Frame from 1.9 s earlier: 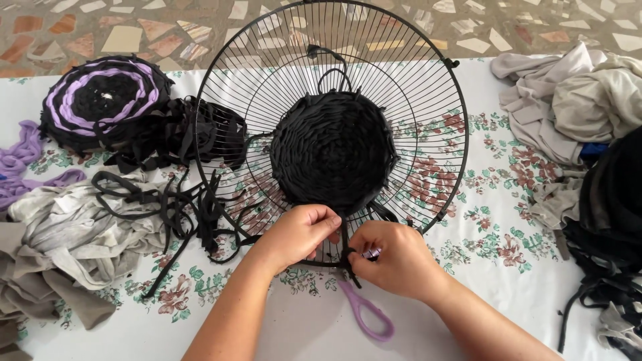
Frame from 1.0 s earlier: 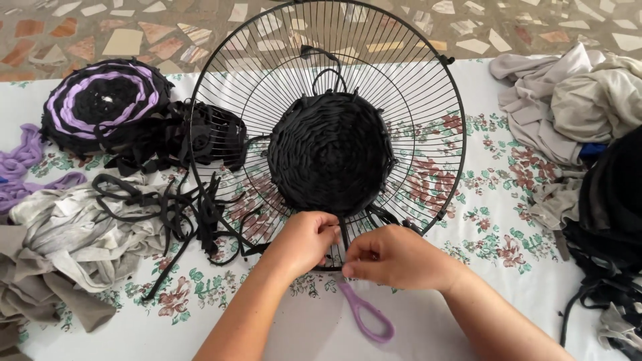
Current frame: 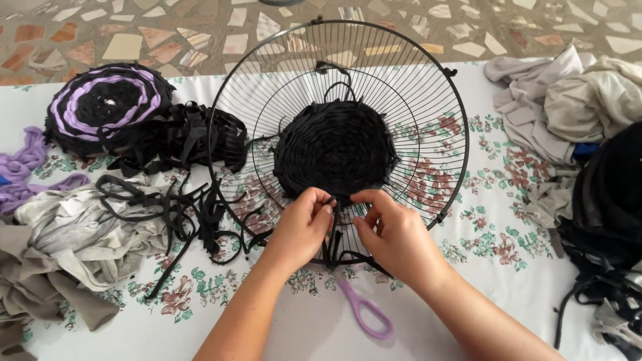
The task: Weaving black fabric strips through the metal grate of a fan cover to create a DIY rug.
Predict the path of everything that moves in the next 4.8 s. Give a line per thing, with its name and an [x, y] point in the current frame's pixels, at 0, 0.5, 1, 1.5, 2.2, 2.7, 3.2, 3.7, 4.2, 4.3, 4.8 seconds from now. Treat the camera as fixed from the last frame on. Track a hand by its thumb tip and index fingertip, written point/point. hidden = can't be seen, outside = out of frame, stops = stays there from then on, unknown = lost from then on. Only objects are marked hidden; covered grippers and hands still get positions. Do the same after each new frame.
wire fan cover with black woven center: [336, 145] [334, 145] [335, 143] [337, 143] [332, 146] [330, 154] [334, 160] [337, 158] [328, 155] stops
black fabric strip: [334, 219] [347, 215] [345, 214] [339, 218] [344, 221] [353, 221] [393, 229] [370, 225] [352, 225] [355, 227] [351, 218]
left hand: [331, 207]/[333, 208] [342, 218]/[344, 204] [341, 219]/[343, 209] [340, 206]/[342, 215] [335, 206]/[334, 206] [308, 189]/[311, 204] [353, 233]/[349, 236] [361, 236]/[352, 241] [347, 224]/[351, 242] [352, 230]/[352, 242] [344, 224]/[345, 221]
right hand: [356, 222]/[358, 202] [362, 216]/[366, 208] [356, 214]/[359, 197] [355, 219]/[360, 197] [365, 235]/[362, 220] [372, 241]/[372, 234] [421, 186]/[393, 196] [376, 216]/[368, 173] [360, 234]/[354, 218] [360, 234]/[358, 223] [358, 223]/[367, 208]

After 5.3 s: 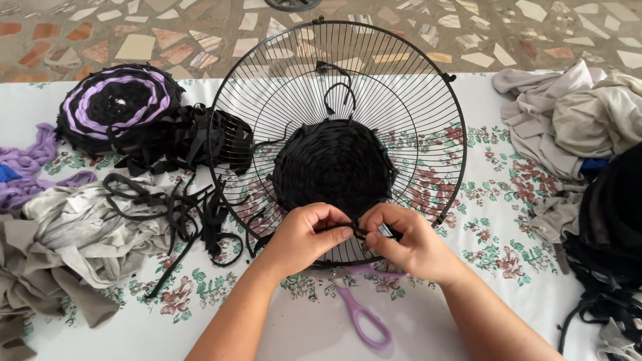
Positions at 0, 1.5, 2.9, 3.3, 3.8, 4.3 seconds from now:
left hand: [350, 234]/[349, 228] [331, 243]/[336, 241] [343, 226]/[352, 219] [350, 230]/[342, 239] [357, 242]/[347, 236] [350, 231]/[354, 224]
right hand: [369, 239]/[372, 237] [372, 223]/[369, 218] [363, 253]/[373, 251] [379, 218]/[372, 209] [367, 250]/[362, 245] [353, 243]/[361, 221]

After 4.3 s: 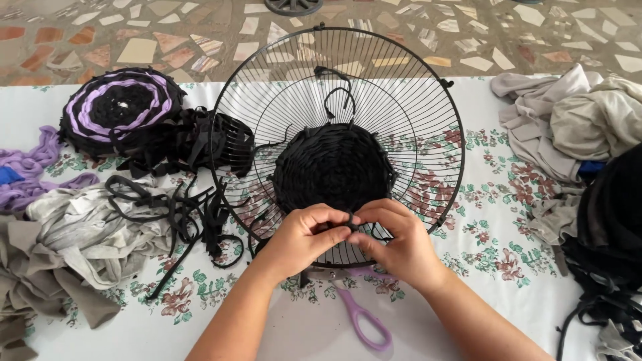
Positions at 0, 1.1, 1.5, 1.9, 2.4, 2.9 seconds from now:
left hand: [348, 232]/[352, 225] [308, 196]/[321, 222] [314, 191]/[310, 220] [322, 196]/[311, 226] [350, 227]/[341, 218] [348, 227]/[347, 227]
right hand: [352, 244]/[359, 221] [373, 230]/[371, 212] [364, 215]/[364, 212] [373, 205]/[371, 201] [376, 209]/[372, 201] [368, 213]/[367, 209]

